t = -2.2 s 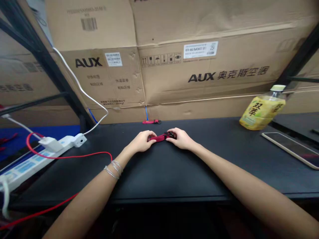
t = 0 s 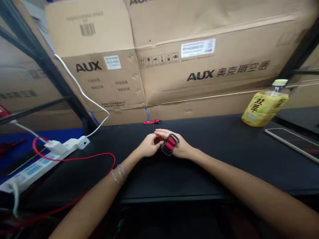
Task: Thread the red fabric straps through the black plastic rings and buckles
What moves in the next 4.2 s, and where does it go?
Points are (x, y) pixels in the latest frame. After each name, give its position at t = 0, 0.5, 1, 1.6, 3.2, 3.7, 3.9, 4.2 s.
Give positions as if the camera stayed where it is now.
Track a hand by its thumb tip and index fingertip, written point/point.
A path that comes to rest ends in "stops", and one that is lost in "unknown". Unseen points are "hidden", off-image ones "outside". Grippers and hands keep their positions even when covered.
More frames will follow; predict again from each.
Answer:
red fabric strap with black buckle and rings: (170, 144) (167, 139) (164, 140) (164, 143) (169, 145) (169, 145) (169, 145) (167, 143)
right hand: (162, 143)/(154, 135) (173, 143)/(172, 143) (170, 145)/(172, 144) (170, 148)/(170, 144) unknown

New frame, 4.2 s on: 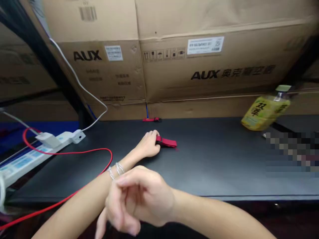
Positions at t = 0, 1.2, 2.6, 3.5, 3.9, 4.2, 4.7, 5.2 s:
left hand: (156, 145)/(159, 140) (155, 139)/(156, 137) (164, 141)/(159, 143) (168, 138)/(163, 133) (166, 134)/(160, 135) (167, 138)/(161, 136) stops

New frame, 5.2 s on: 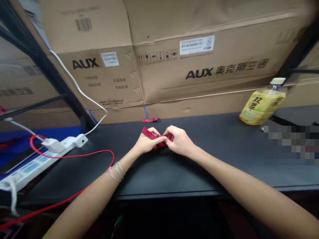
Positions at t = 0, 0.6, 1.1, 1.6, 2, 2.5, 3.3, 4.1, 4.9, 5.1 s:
red fabric strap with black buckle: (154, 135) (155, 133) (153, 134) (155, 132) (155, 131) (158, 128) stops
red fabric strap with black buckle: hidden hidden hidden (160, 139) (160, 139) (161, 139) (160, 141) (161, 139) (165, 138) (166, 137)
left hand: (166, 138)/(159, 137) (163, 132)/(155, 129) (162, 133)/(158, 129) (159, 129)/(155, 128) (154, 128)/(147, 125) (157, 137)/(154, 133) (159, 140)/(156, 139) (161, 138)/(160, 139) (167, 143)/(161, 147) (165, 140)/(163, 144)
right hand: (166, 138)/(165, 138) (168, 130)/(171, 123) (162, 143)/(160, 132) (173, 134)/(172, 132) (171, 136)/(171, 131) (168, 138)/(168, 135) (164, 149)/(161, 146) (166, 146)/(165, 145) (165, 139)/(162, 140) (166, 137)/(162, 138)

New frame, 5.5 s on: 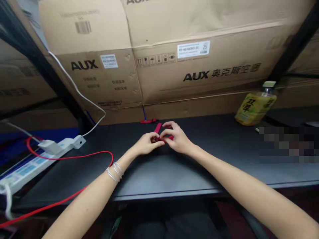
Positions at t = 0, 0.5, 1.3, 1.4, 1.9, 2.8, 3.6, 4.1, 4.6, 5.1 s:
red fabric strap with black buckle: (163, 138) (162, 136) (155, 135) stops
left hand: (164, 143)/(161, 142) (164, 142)/(160, 139) (163, 141)/(158, 133) (164, 142)/(158, 133) (164, 145)/(159, 136) (164, 142)/(160, 135) (163, 138)/(158, 132) stops
right hand: (164, 137)/(161, 139) (164, 136)/(161, 135) (161, 139)/(159, 135) (161, 139)/(159, 136) (160, 143)/(162, 138) (161, 140)/(165, 139) stops

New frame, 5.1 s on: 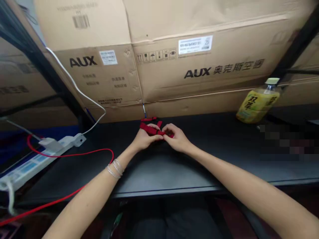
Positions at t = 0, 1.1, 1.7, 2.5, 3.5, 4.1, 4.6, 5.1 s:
red fabric strap with black buckle: (155, 131) (156, 133) (154, 131) (157, 129) (156, 127) (154, 130) (166, 144) (173, 148)
left hand: (163, 137)/(159, 130) (165, 139)/(160, 132) (163, 134)/(158, 129) (160, 131)/(154, 126) (158, 128)/(155, 122) (156, 126)/(154, 122) (166, 143)/(163, 139) (159, 130)/(156, 131)
right hand: (163, 136)/(163, 135) (164, 136)/(167, 137) (166, 132)/(167, 133) (161, 138)/(160, 130) (170, 132)/(171, 126) (175, 133)/(174, 127) (168, 137)/(167, 132) (169, 140)/(167, 136)

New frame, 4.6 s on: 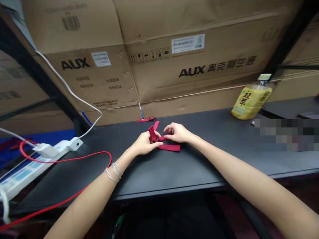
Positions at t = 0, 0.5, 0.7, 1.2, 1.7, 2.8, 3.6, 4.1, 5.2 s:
red fabric strap with black buckle and rings: (161, 139) (162, 138) (161, 138) (158, 129) (153, 134) (151, 132) stops
red fabric strap with black buckle: (161, 145) (168, 148) stops
left hand: (163, 143)/(160, 139) (156, 130)/(153, 131) (155, 130)/(153, 133) (156, 139)/(153, 135) (162, 143)/(158, 133) (161, 138)/(159, 131) (161, 138)/(159, 132) (160, 137)/(159, 133) (159, 135)/(158, 131)
right hand: (165, 136)/(164, 132) (167, 139)/(164, 136) (167, 135)/(166, 135) (167, 125)/(164, 127) (163, 135)/(157, 138) (160, 138)/(161, 134) stops

